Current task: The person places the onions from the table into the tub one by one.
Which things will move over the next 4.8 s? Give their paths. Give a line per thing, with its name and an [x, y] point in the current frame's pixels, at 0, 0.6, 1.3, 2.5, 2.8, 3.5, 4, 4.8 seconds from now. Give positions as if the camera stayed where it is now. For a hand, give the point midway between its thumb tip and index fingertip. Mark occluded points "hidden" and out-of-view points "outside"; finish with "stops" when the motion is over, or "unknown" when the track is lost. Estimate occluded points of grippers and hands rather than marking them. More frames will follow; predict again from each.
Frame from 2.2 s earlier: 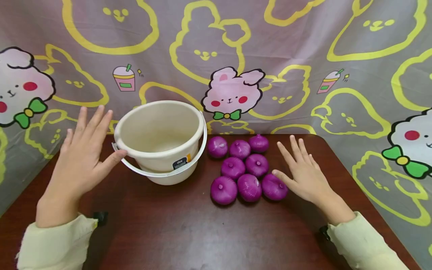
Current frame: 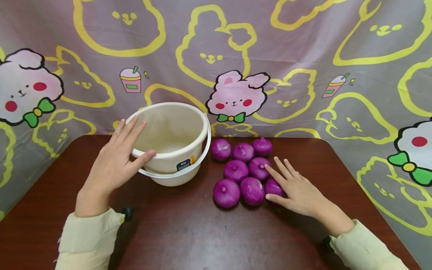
purple onion: [275, 191] [275, 191] [275, 191] [275, 191] [275, 188] [275, 183] [275, 179] [273, 171]
right hand: [265, 180] [266, 186] [267, 187] [268, 187] [266, 184] [265, 179] [264, 177] [264, 170]

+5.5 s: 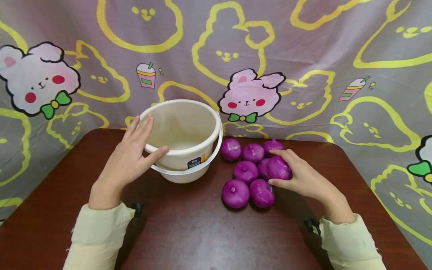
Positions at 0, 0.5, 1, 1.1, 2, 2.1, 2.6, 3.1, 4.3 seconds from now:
purple onion: [279, 169] [277, 167] [274, 162] [272, 160] [259, 152] [257, 151] [251, 151] [242, 151] [217, 139]
right hand: [268, 168] [266, 165] [263, 159] [261, 157] [248, 151] [247, 150] [239, 150] [231, 150] [204, 138]

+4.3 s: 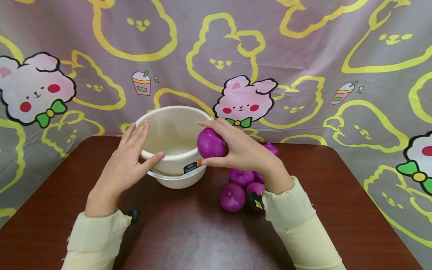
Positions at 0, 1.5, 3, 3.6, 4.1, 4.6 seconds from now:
purple onion: [212, 144] [191, 132] [167, 154] stops
right hand: [199, 143] [178, 130] [182, 134] [184, 132] [191, 136] [198, 143]

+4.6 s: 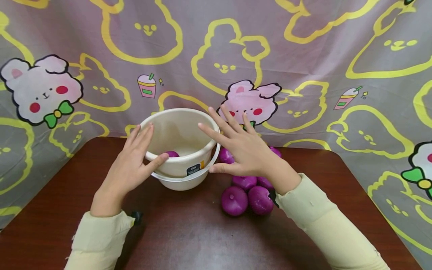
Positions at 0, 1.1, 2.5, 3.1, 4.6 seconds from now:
right hand: [202, 146] [217, 170] [217, 194] [219, 198] unknown

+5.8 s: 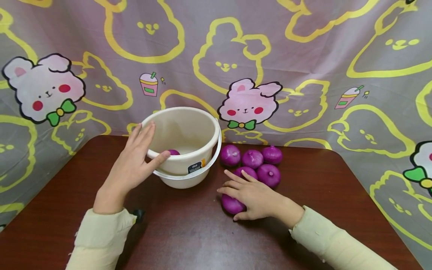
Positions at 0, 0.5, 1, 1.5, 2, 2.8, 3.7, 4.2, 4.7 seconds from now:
purple onion: [234, 201] [233, 202] [233, 202] [231, 198] [231, 194] [230, 189] [231, 181] [232, 177] [234, 172]
right hand: [225, 206] [226, 209] [225, 207] [223, 203] [222, 198] [221, 192] [222, 183] [222, 180] [224, 174]

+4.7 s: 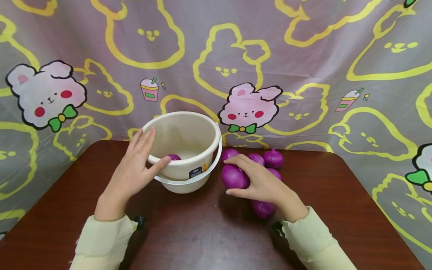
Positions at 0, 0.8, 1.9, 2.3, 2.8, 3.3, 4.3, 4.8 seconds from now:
purple onion: [235, 176] [238, 168] [243, 157] [240, 154] [235, 151] [228, 149] [214, 143] [207, 141]
right hand: [225, 178] [229, 170] [233, 156] [231, 152] [225, 150] [219, 148] [204, 143] [197, 141]

